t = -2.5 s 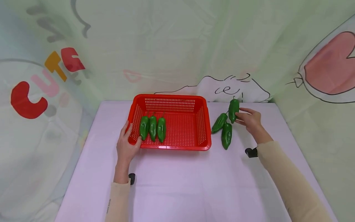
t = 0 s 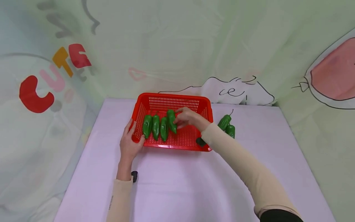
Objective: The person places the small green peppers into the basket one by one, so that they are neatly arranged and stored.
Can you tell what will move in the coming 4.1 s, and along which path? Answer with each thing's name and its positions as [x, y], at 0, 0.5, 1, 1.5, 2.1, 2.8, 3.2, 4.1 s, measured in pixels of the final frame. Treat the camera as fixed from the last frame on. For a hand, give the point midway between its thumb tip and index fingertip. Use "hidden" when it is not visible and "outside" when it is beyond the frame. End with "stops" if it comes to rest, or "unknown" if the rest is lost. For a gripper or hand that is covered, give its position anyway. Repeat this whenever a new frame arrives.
small green pepper: [172, 121] [170, 124] [171, 126] [175, 128] stops
small green pepper: [231, 131] [231, 131] [231, 131] [231, 131] [231, 131] [231, 131] [231, 131] [233, 139]
right hand: [182, 118] [181, 121] [182, 122] [190, 114] [223, 107] [244, 120] [244, 124] [239, 128]

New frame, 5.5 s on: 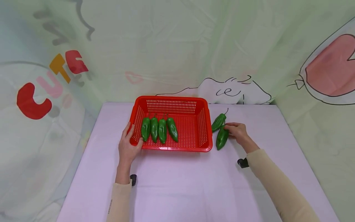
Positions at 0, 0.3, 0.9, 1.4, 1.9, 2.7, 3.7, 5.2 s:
small green pepper: [222, 138] [224, 133] [216, 118] [194, 113] [180, 117] [176, 129] [178, 131] [178, 131]
right hand: [234, 125] [236, 121] [228, 106] [205, 100] [190, 104] [186, 116] [190, 113] [235, 106]

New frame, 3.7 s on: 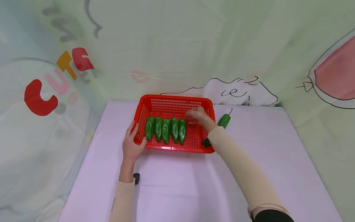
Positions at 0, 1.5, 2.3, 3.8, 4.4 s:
small green pepper: [224, 121] [224, 121] [224, 123] [221, 105] hidden
right hand: [195, 113] [241, 107] [234, 117] [232, 95] unknown

